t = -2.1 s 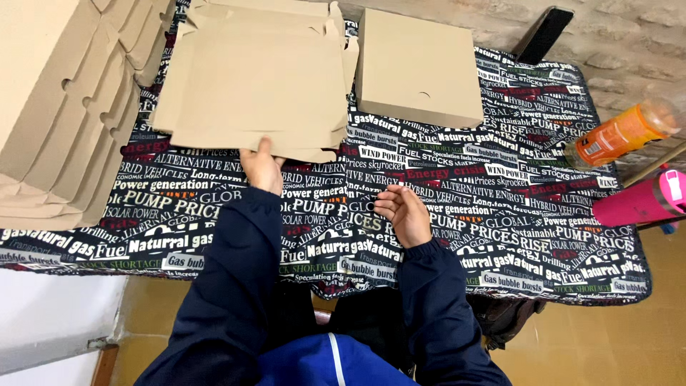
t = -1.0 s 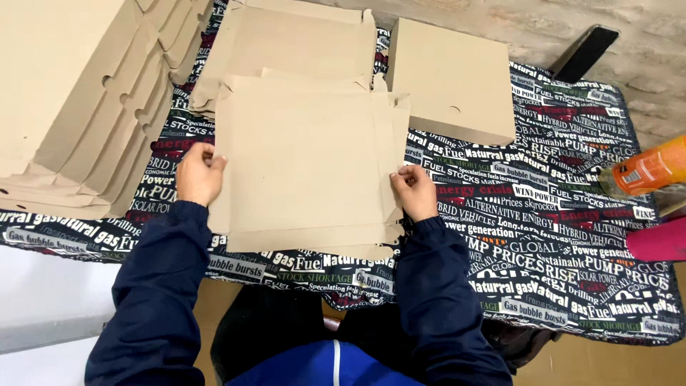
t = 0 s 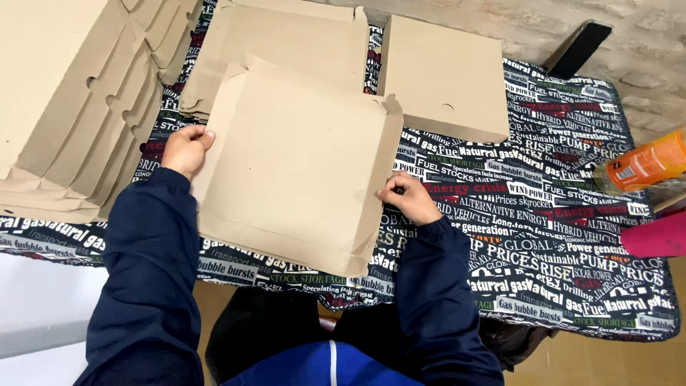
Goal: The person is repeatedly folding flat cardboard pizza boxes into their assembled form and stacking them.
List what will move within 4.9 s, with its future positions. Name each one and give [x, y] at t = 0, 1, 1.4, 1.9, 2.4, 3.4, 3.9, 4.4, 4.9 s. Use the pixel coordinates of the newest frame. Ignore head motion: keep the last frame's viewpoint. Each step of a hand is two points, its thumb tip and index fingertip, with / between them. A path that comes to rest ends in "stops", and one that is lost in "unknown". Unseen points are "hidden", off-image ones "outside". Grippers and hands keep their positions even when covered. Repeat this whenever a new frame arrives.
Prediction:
flattened cardboard box sheets: [297, 166] [264, 55] [264, 52] [276, 42] [278, 43] [272, 36] [270, 40] [280, 52] [280, 52]
left hand: [213, 134]/[210, 131] [176, 25]/[156, 11] [260, 152]/[269, 132] [254, 127]/[262, 119] [236, 107]/[245, 101] [241, 93]/[247, 84] [271, 121]/[269, 107] [295, 158]/[291, 134] [290, 157]/[285, 134]
right hand: [377, 192]/[384, 193] [376, 104]/[378, 86] [333, 147]/[340, 125] [338, 135]/[343, 123] [362, 127]/[364, 113] [345, 134]/[353, 112] [348, 134]/[356, 110] [402, 127]/[424, 102] [405, 115]/[405, 86]

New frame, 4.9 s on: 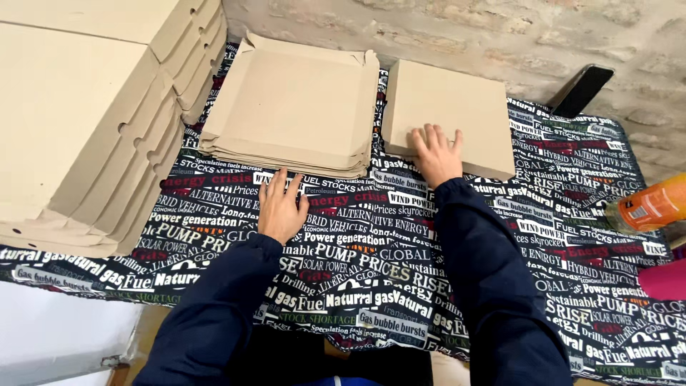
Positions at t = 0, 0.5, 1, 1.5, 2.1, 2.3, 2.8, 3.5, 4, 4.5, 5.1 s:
cardboard pizza box lid: [449, 116] [452, 130] [478, 177] [663, 249] [545, 283] [499, 277] [441, 343] [455, 353] [447, 350] [447, 352] [483, 309]
cardboard pizza box base tray: hidden hidden [413, 203] [462, 235] [321, 195] [294, 176] [448, 254] [469, 276] [457, 271] [460, 273] [486, 306]
left hand: [304, 197]/[299, 174] [303, 198]/[300, 179] [404, 268]/[383, 222] [389, 258]/[387, 256] [236, 248]/[220, 241] [199, 245]/[174, 239] [338, 288]/[328, 276] [397, 334]/[394, 293] [379, 338]/[373, 294] [373, 329]/[381, 306] [370, 295]/[370, 268]
right hand: [416, 156]/[415, 130] [421, 169]/[420, 148] [478, 249]/[493, 223] [685, 338]/outside [597, 371]/[599, 377] [551, 359]/[553, 366] outside/[561, 348] [539, 345]/[554, 342] [527, 348]/[545, 331] [515, 367]/[539, 374] outside/[516, 382]

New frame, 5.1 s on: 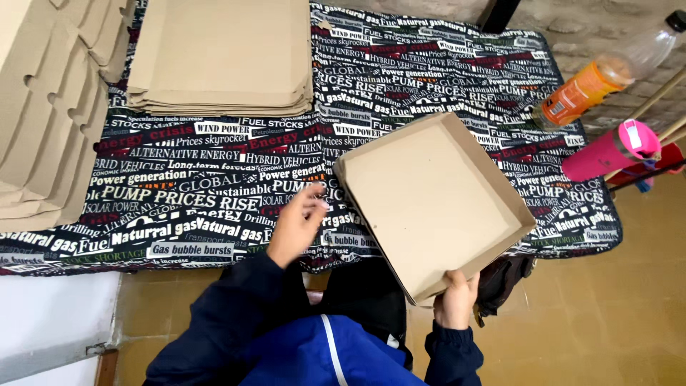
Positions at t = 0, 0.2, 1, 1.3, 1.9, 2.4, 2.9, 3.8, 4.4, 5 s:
cardboard pizza box lid: [431, 209] [412, 191] [393, 168] [391, 162] [370, 181] [330, 158] [347, 189] [322, 170] [358, 180] [365, 180]
cardboard pizza box base tray: [433, 206] [414, 187] [396, 162] [393, 155] [370, 178] [331, 154] [347, 185] [322, 167] [360, 172] [367, 173]
left hand: [324, 206]/[322, 186] [312, 193]/[298, 166] [277, 204]/[285, 180] [283, 206]/[284, 184] [273, 208]/[278, 189] [276, 208]/[269, 195] [180, 199]/[250, 171] [215, 166]/[204, 160] [235, 189]/[258, 195] [270, 211]/[281, 208]
right hand: [450, 273]/[463, 262] [449, 257]/[460, 236] [450, 222]/[464, 201] [446, 216]/[458, 196] [437, 217]/[449, 188] [418, 213]/[403, 199] [419, 203]/[423, 188] [463, 184]/[420, 180] [428, 195]/[435, 176] [461, 178]/[440, 175]

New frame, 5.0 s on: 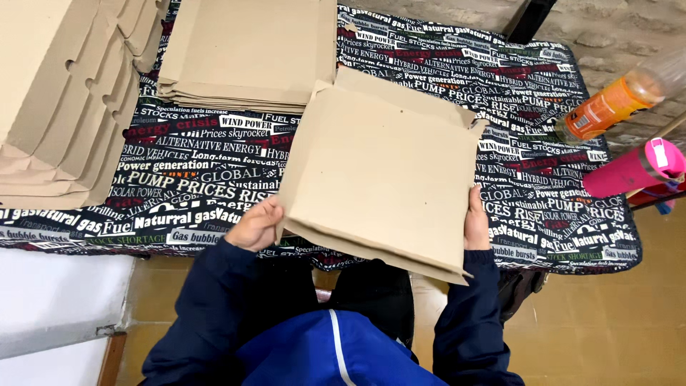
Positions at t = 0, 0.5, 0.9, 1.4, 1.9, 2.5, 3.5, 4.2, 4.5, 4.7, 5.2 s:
cardboard pizza box lid: [381, 180] [365, 199] [340, 155] [363, 170] [342, 171] [381, 194] [373, 200] [294, 78] [244, 41] [245, 56] [246, 49]
cardboard pizza box base tray: [383, 174] [366, 199] [341, 157] [364, 170] [344, 173] [380, 189] [373, 200] [292, 74] [243, 34] [244, 50] [246, 41]
left hand: [285, 205]/[296, 202] [264, 151]/[279, 163] [240, 157]/[259, 156] [248, 171]/[264, 175] [263, 185]/[276, 179] [218, 185]/[279, 182] [259, 164]/[274, 173] [204, 108]/[207, 98] [203, 81]/[205, 82] [232, 101]/[230, 105] [237, 83]/[241, 89]
right hand: [477, 185]/[456, 180] [470, 195]/[445, 184] [493, 203]/[448, 174] [472, 204]/[447, 173] [401, 232]/[395, 218] [458, 234]/[448, 228] [471, 239]/[452, 231] [489, 197]/[448, 181] [418, 210]/[412, 201] [412, 211]/[405, 203] [409, 209]/[402, 204]

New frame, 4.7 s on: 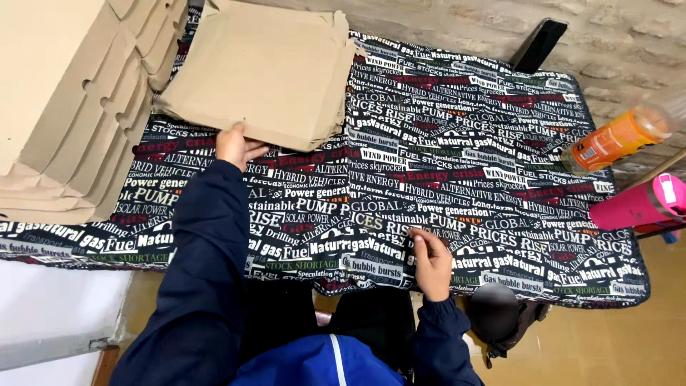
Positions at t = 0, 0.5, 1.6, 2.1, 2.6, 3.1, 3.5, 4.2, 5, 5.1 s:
cardboard pizza box base tray: [257, 73] [259, 65] [267, 62] stops
stack of assembled pizza boxes: [51, 96] [51, 96] [51, 96] [51, 96] [51, 96] outside outside outside outside outside
left hand: [243, 120]/[240, 124] [248, 103]/[252, 109] [305, 129]/[295, 125] [267, 146]/[263, 136] outside outside/[27, 191] outside/[28, 177] outside/[11, 179] [10, 171]/[40, 169] [17, 170]/[30, 173]

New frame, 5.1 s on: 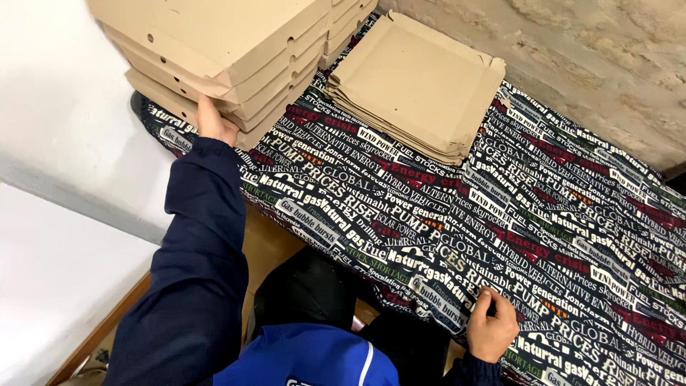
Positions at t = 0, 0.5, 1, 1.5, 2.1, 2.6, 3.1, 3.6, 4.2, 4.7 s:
stack of assembled pizza boxes: [210, 34] [215, 53] [230, 114] [270, 165] [574, 223] [636, 187] [649, 131] [627, 149] stops
single closed pizza box: [166, 99] [166, 99] [166, 99] [166, 99] [166, 99] [166, 99] [166, 99] [166, 99] [166, 99] [232, 77]
left hand: [217, 90]/[223, 95] [214, 118]/[222, 108] [198, 147]/[214, 138] [299, 132]/[312, 128] [390, 172]/[398, 172] [515, 149]/[510, 149] [554, 121]/[542, 124] [528, 129]/[520, 119] [227, 132]/[221, 152] [227, 116]/[222, 129]
right hand: [488, 293]/[484, 289] [489, 292]/[485, 289] [439, 221]/[427, 213] [381, 217]/[373, 204] [556, 283]/[536, 260] [661, 272]/[633, 250] outside outside [612, 310]/[614, 301] [558, 317]/[563, 306]

